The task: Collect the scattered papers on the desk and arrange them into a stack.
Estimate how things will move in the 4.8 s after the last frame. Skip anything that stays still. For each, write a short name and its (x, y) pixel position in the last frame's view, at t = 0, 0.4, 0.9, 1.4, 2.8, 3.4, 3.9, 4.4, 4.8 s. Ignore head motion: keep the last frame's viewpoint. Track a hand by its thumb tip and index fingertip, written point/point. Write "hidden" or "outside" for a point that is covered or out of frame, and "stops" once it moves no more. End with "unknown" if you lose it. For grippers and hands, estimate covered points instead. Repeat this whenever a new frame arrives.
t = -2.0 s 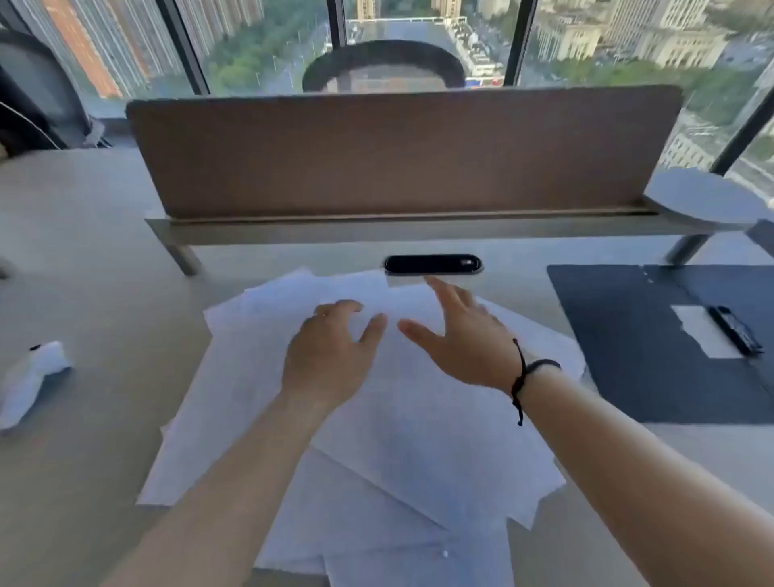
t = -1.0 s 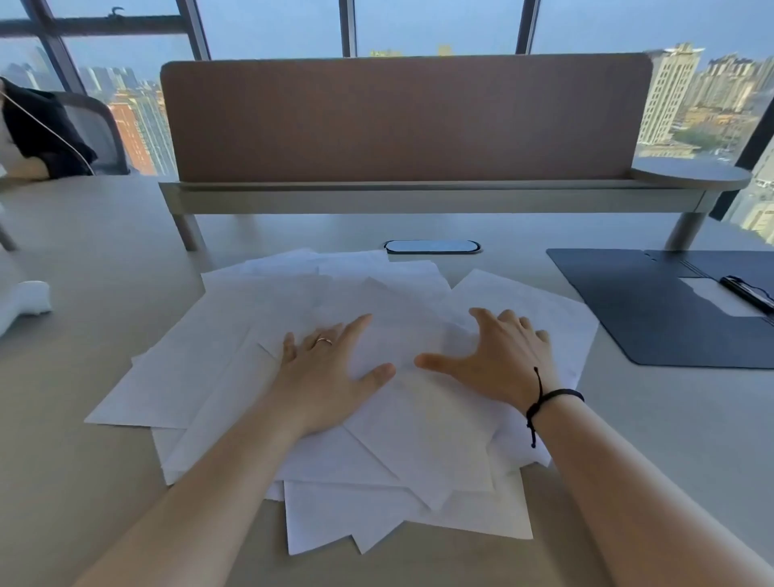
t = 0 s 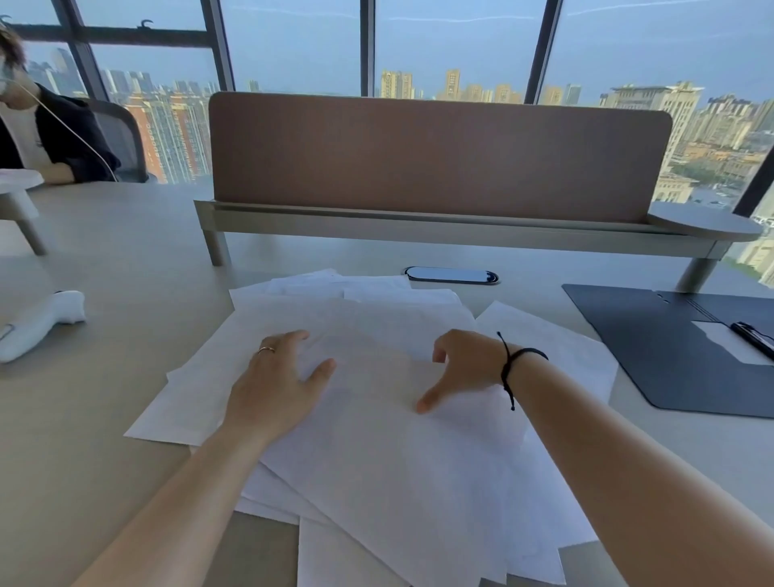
white paper sheets: (393, 430) (426, 411) (380, 376) (411, 431) (406, 404) (416, 403) (412, 399) (410, 396) (411, 410)
left hand: (330, 359)/(305, 331) (317, 335)/(285, 313) (321, 350)/(329, 348) (359, 387)/(365, 388) (322, 353)/(277, 339) (324, 364)/(308, 344) (323, 359)/(280, 336) (346, 365)/(326, 346) (356, 376)/(330, 345)
right hand: (417, 411)/(452, 377) (494, 374)/(505, 387) (484, 386)/(495, 371) (463, 444)/(476, 375) (473, 385)/(515, 352) (478, 387)/(527, 364) (466, 392)/(520, 357) (472, 361)/(516, 335) (520, 327)/(520, 352)

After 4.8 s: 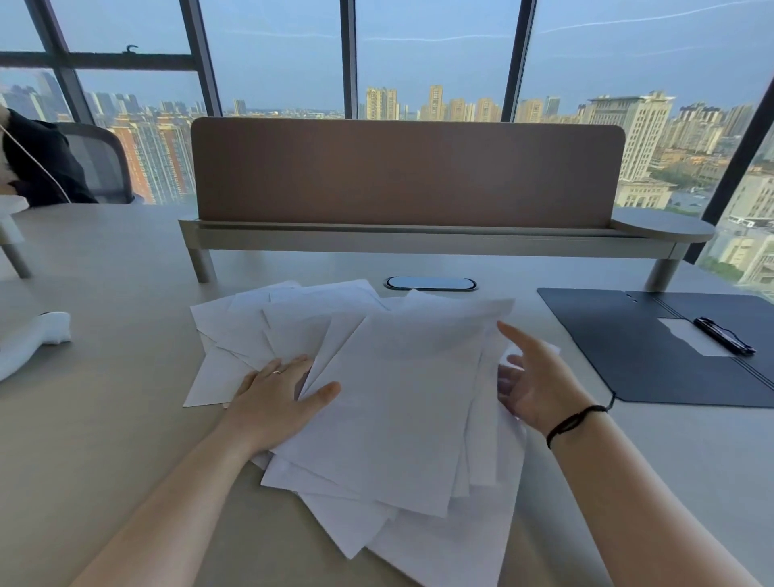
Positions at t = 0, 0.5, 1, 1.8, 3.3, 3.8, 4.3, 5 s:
white paper sheets: (387, 411) (405, 402) (361, 417) (355, 395) (390, 341) (392, 348) (383, 353) (369, 342)
left hand: (336, 383)/(312, 354) (333, 367)/(316, 350) (302, 358)/(307, 345) (258, 343)/(260, 339) (310, 311)/(305, 280) (322, 274)/(309, 210) (321, 294)/(320, 256) (334, 385)/(331, 366)
right hand: (489, 329)/(494, 354) (469, 377)/(458, 352) (448, 444)/(453, 448) (519, 340)/(504, 349) (446, 322)/(482, 265) (449, 340)/(452, 283) (447, 314)/(449, 278) (408, 393)/(409, 368)

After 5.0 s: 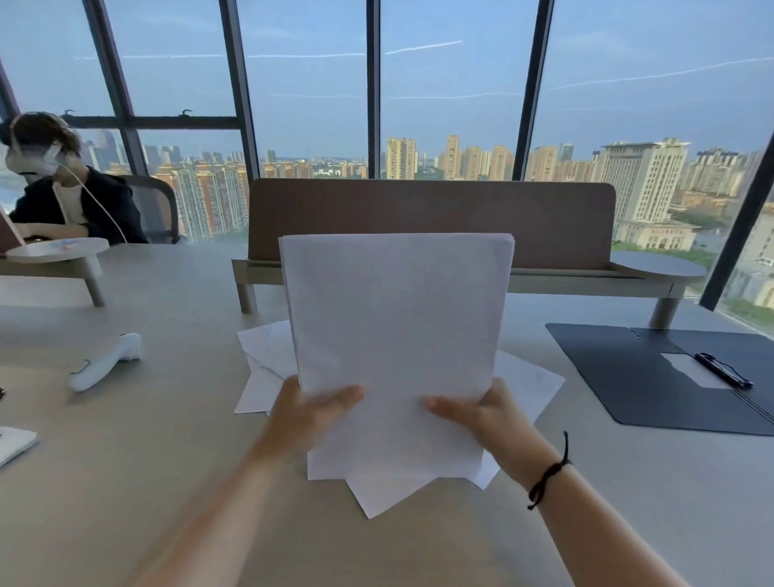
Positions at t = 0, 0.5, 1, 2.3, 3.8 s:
white paper sheets: (395, 357) (323, 321) (366, 388) (386, 397) (400, 375)
left hand: (369, 390)/(366, 375) (302, 337)/(310, 346) (296, 349)/(301, 372) (315, 356)/(321, 377) (347, 367)/(338, 352)
right hand: (427, 400)/(428, 381) (442, 375)/(431, 373) (453, 396)/(482, 376) (485, 368)/(489, 378) (469, 381)/(457, 365)

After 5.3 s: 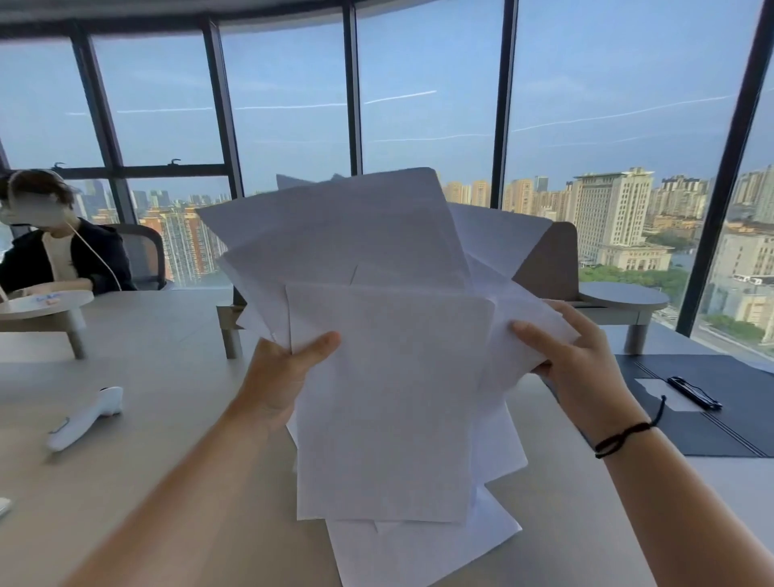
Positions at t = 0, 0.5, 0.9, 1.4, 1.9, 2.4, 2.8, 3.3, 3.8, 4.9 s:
white paper sheets: (387, 357) (394, 324) (408, 347) (401, 312) (411, 341) (415, 316) (417, 367) (420, 384) (412, 389) (397, 385)
left hand: (349, 337)/(339, 311) (343, 309)/(341, 283) (369, 334)/(364, 312) (360, 310)/(364, 295) (355, 313)/(357, 298) (357, 277)/(353, 264) (374, 348)/(368, 329) (384, 318)/(375, 298) (381, 403)/(381, 386) (354, 388)/(362, 380)
right hand: (522, 327)/(517, 314) (495, 286)/(487, 276) (506, 343)/(480, 358) (540, 268)/(511, 288) (516, 384)/(511, 424) (477, 335)/(476, 317) (469, 374)/(475, 346) (483, 374)/(481, 344) (441, 422)/(440, 404) (444, 394)/(437, 390)

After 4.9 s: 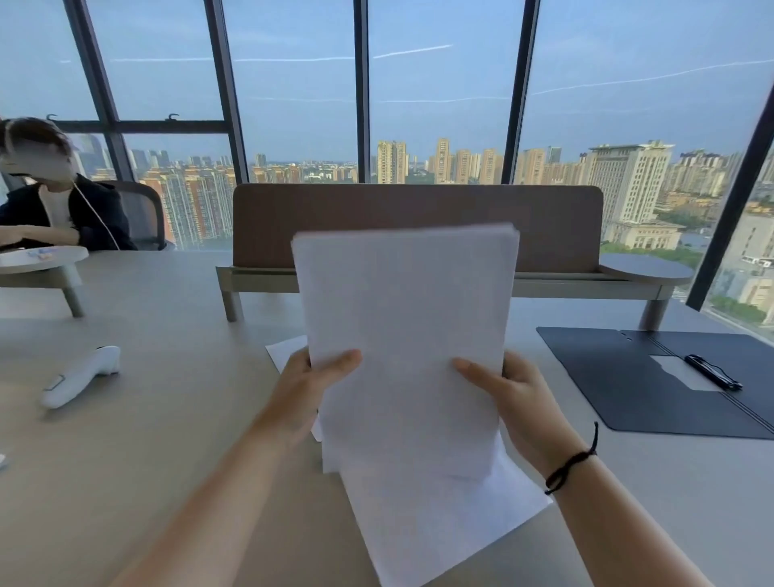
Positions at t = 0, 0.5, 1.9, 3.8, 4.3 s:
white paper sheets: (408, 353) (411, 374) (314, 361) (343, 366) (382, 416)
left hand: (361, 355)/(369, 346) (368, 363)/(371, 343) (285, 365)/(305, 370) (298, 365)/(314, 365) (342, 387)/(344, 378)
right hand: (459, 364)/(451, 360) (450, 366)/(446, 353) (474, 389)/(484, 396) (379, 345)/(391, 356) (452, 349)/(428, 370)

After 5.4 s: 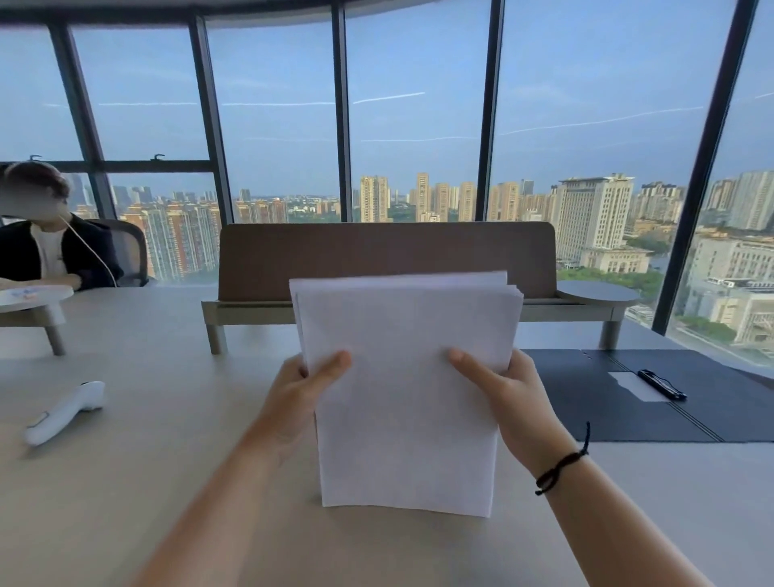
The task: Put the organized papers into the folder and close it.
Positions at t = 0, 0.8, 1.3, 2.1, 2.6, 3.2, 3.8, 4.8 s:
white paper sheets: (406, 393) (400, 398) (400, 396) (393, 361) (414, 348) (390, 344) (390, 408) (443, 389)
left hand: (362, 354)/(368, 356) (342, 305)/(355, 292) (348, 351)/(355, 325) (356, 421)/(356, 411) (355, 434)/(354, 423) (322, 378)/(318, 354) (325, 422)/(321, 401) (369, 396)/(376, 391)
right hand: (453, 356)/(446, 344) (462, 301)/(473, 297) (455, 353)/(444, 331) (422, 418)/(419, 418) (423, 425)/(419, 426) (463, 387)/(462, 371) (457, 416)/(453, 398) (507, 414)/(496, 416)

